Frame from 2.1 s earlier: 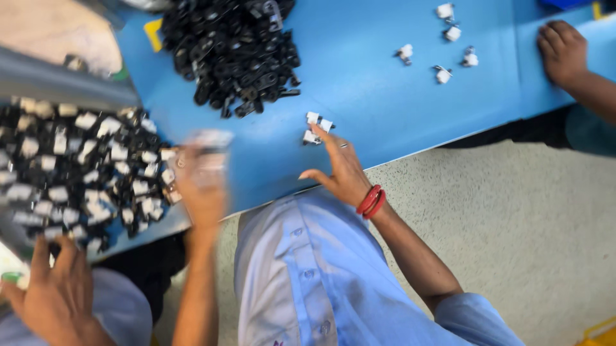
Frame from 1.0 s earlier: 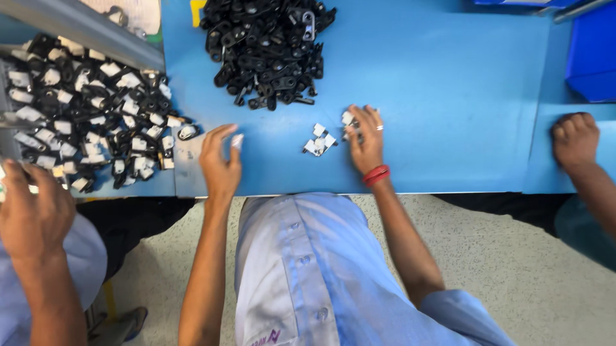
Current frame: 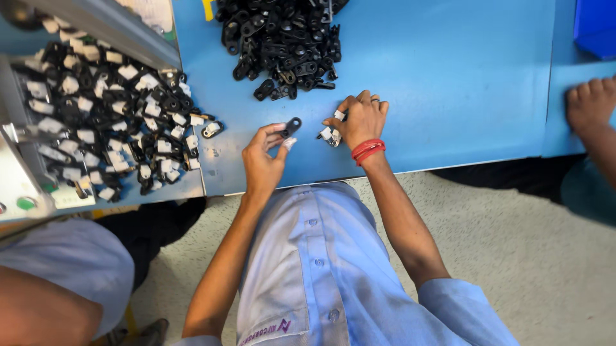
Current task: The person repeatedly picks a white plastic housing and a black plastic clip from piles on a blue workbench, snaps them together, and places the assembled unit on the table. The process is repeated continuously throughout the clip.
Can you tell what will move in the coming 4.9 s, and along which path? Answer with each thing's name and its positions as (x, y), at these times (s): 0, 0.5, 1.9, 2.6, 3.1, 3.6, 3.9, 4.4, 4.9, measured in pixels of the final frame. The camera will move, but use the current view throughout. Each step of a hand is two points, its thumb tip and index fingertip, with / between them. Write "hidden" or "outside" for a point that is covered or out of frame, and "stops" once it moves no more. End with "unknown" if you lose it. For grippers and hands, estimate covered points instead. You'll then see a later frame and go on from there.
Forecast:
black plastic clip: (290, 127) (321, 155) (346, 147) (353, 148) (347, 150) (348, 144) (343, 140) (340, 154) (345, 151)
white plastic housing: (340, 115) (322, 147) (355, 154) (363, 145) (358, 147) (361, 144) (363, 140) (347, 168) (353, 170)
left hand: (288, 143)/(281, 124) (311, 161)/(306, 142) (341, 155)/(345, 158) (336, 147)/(335, 147) (333, 137)/(330, 145) (326, 149)/(334, 149) (323, 143)/(330, 140) (328, 151)/(330, 149) (341, 160)/(345, 150)
right hand: (324, 121)/(342, 110) (325, 148)/(317, 133) (352, 161)/(360, 141) (355, 152)/(381, 113) (349, 155)/(377, 104) (352, 152)/(374, 109) (345, 142)/(365, 127) (338, 188)/(345, 156) (339, 191)/(354, 155)

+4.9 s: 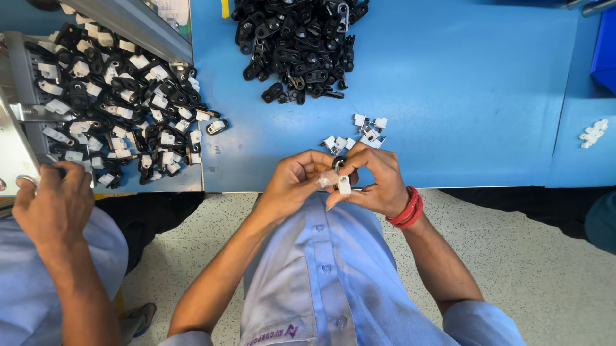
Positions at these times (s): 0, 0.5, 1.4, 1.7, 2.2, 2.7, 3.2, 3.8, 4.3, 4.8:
black plastic clip: (339, 165) (336, 152) hidden hidden hidden hidden hidden hidden hidden hidden
white plastic housing: (344, 185) (342, 167) hidden hidden hidden hidden hidden hidden hidden hidden
black plastic clip: (272, 92) (272, 92) (277, 98) (307, 131) (331, 166) (339, 193) (331, 167) (354, 166) (343, 167) (330, 192)
white plastic housing: hidden hidden (347, 145) (327, 148) (339, 156) (347, 188) (340, 167) (361, 170) (356, 175) (329, 200)
left hand: (334, 173)/(339, 164) (318, 164)/(325, 144) (268, 110)/(258, 87) (297, 146)/(297, 128) (320, 162)/(326, 139) (328, 184)/(330, 175) (320, 176)/(314, 167) (322, 174)/(333, 161) (316, 164)/(323, 160) (323, 178)/(322, 175)
right hand: (326, 203)/(346, 171) (324, 184)/(342, 156) (347, 147)/(347, 134) (326, 164)/(329, 141) (340, 159)/(343, 145) (350, 187)/(351, 182) (334, 178)/(341, 152) (338, 182)/(378, 164) (338, 177)/(365, 168) (321, 211)/(332, 185)

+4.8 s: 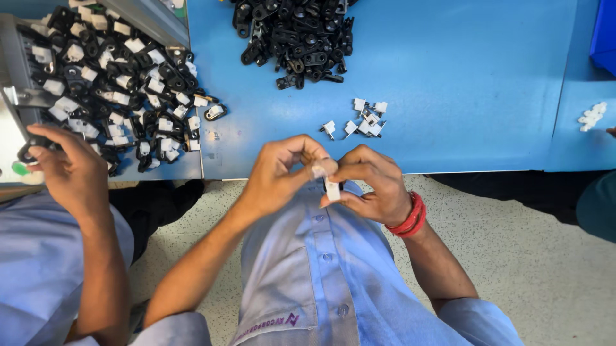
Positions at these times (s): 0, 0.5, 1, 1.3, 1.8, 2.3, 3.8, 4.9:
black plastic clip: (333, 180) (331, 158) (343, 147) (337, 140) (172, 83) hidden hidden hidden
white plastic housing: (332, 190) (336, 178) (344, 164) (339, 155) (160, 71) hidden hidden hidden
black plastic clip: hidden hidden hidden hidden hidden (301, 80) (351, 142) (354, 151)
white plastic housing: (328, 128) (328, 128) (328, 128) (328, 128) (328, 128) (343, 136) (470, 119) (441, 126)
left hand: (325, 167)/(324, 165) (318, 159)/(325, 151) (321, 157)/(330, 136) (318, 150)/(327, 128) (182, 105)/(172, 78) (292, 90)/(298, 74) (346, 159)/(343, 137) (328, 153)/(334, 148)
right hand: (323, 201)/(335, 175) (323, 191)/(341, 163) (329, 181)/(352, 152) (330, 184)/(345, 142) (356, 147)/(362, 120) (327, 144)/(330, 134) (359, 157)/(367, 131) (356, 160)/(382, 153)

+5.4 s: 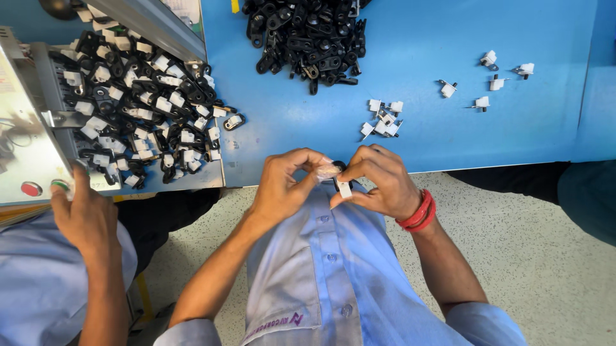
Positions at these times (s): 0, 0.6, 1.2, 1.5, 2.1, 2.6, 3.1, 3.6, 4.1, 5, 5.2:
black plastic clip: (339, 169) (342, 159) (332, 151) (228, 112) hidden hidden hidden hidden hidden hidden hidden
white plastic housing: (344, 188) (349, 175) (344, 153) (238, 116) hidden hidden hidden hidden hidden hidden hidden
black plastic clip: hidden hidden hidden hidden hidden (327, 137) (334, 173) (320, 186) (321, 157) (353, 172) (343, 165)
white plastic housing: (367, 129) (367, 129) (367, 129) (367, 129) (339, 160) (342, 146) (347, 174) (336, 187) (330, 164) (374, 185) (354, 184)
left hand: (321, 170)/(328, 162) (325, 167)/(333, 156) (326, 159)/(329, 142) (229, 128)/(222, 113) (256, 83)/(233, 51) (328, 162)/(321, 133) (329, 171)/(330, 165) (319, 162)/(331, 175) (323, 169)/(313, 156) (336, 176)/(344, 172) (329, 167)/(336, 167)
right hand: (333, 204)/(346, 177) (336, 195)/(353, 165) (339, 166)/(337, 140) (366, 150)/(378, 125) (332, 166)/(336, 147) (337, 146)/(343, 129) (352, 171)/(346, 158) (345, 177)/(337, 178) (333, 163)/(332, 142) (360, 183)/(386, 167) (347, 175)/(367, 166)

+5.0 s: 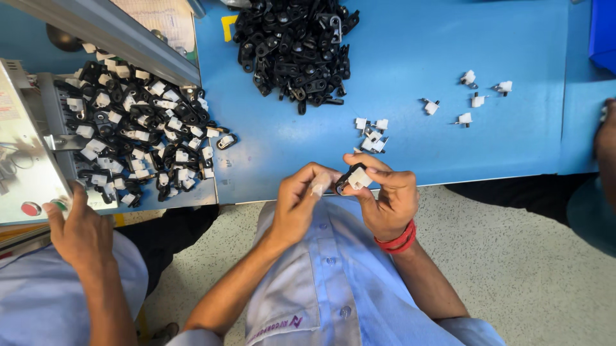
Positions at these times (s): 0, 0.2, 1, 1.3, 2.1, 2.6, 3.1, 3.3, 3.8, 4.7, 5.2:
black plastic clip: (346, 179) (337, 174) (328, 182) (332, 172) (320, 158) (310, 152) hidden hidden hidden hidden hidden
white plastic housing: (359, 179) (346, 181) (332, 193) (335, 191) (321, 175) (323, 152) hidden hidden hidden hidden hidden
black plastic clip: hidden hidden hidden hidden hidden hidden hidden hidden hidden (331, 142) (321, 167)
white plastic housing: hidden hidden hidden hidden hidden hidden hidden hidden hidden (341, 145) (333, 162)
left hand: (331, 184)/(338, 180) (324, 176)/(331, 177) (324, 169)/(325, 168) (322, 148)/(328, 162) (308, 169)/(313, 155) (304, 163)/(306, 138) (161, 131)/(145, 112) (170, 134)/(160, 116) (298, 130)/(283, 119) (327, 157)/(327, 130) (313, 161)/(317, 164)
right hand: (352, 188)/(375, 172) (341, 182)/(358, 172) (327, 200)/(331, 180) (326, 197)/(337, 177) (316, 187)/(327, 165) (326, 165)/(323, 133) (469, 114)/(508, 110) (478, 85)/(491, 72) (352, 143)/(350, 132) (341, 151)/(345, 135) (338, 164)/(331, 153)

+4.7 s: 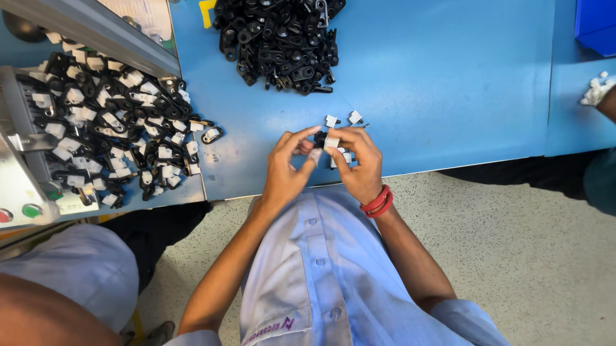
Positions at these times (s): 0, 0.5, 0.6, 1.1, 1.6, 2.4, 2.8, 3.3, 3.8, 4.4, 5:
black plastic clip: (321, 139) (311, 167) (302, 173) (317, 154) (323, 157) (315, 151) (321, 151) (312, 164) (317, 159) (323, 150) (291, 151)
white plastic housing: (331, 143) (323, 162) (316, 169) (328, 155) (332, 157) (323, 158) (338, 159) (323, 179) (326, 175) (329, 166) (304, 150)
left hand: (317, 155)/(316, 127) (302, 160)/(307, 163) (300, 161)/(312, 168) (313, 165)/(310, 146) (306, 163)/(310, 156) (305, 155)/(312, 155) (308, 155)/(313, 149) (298, 142)/(304, 157) (297, 166)/(309, 152) (306, 162)/(314, 149) (286, 158)/(291, 143)
right hand: (331, 149)/(334, 132) (328, 163)/(321, 153) (328, 170)/(317, 167) (325, 163)/(327, 139) (324, 164)/(336, 151) (316, 159)/(329, 146) (316, 162)/(338, 152) (309, 194)/(320, 169) (311, 194)/(324, 165) (312, 183)/(329, 154) (335, 164)/(329, 143)

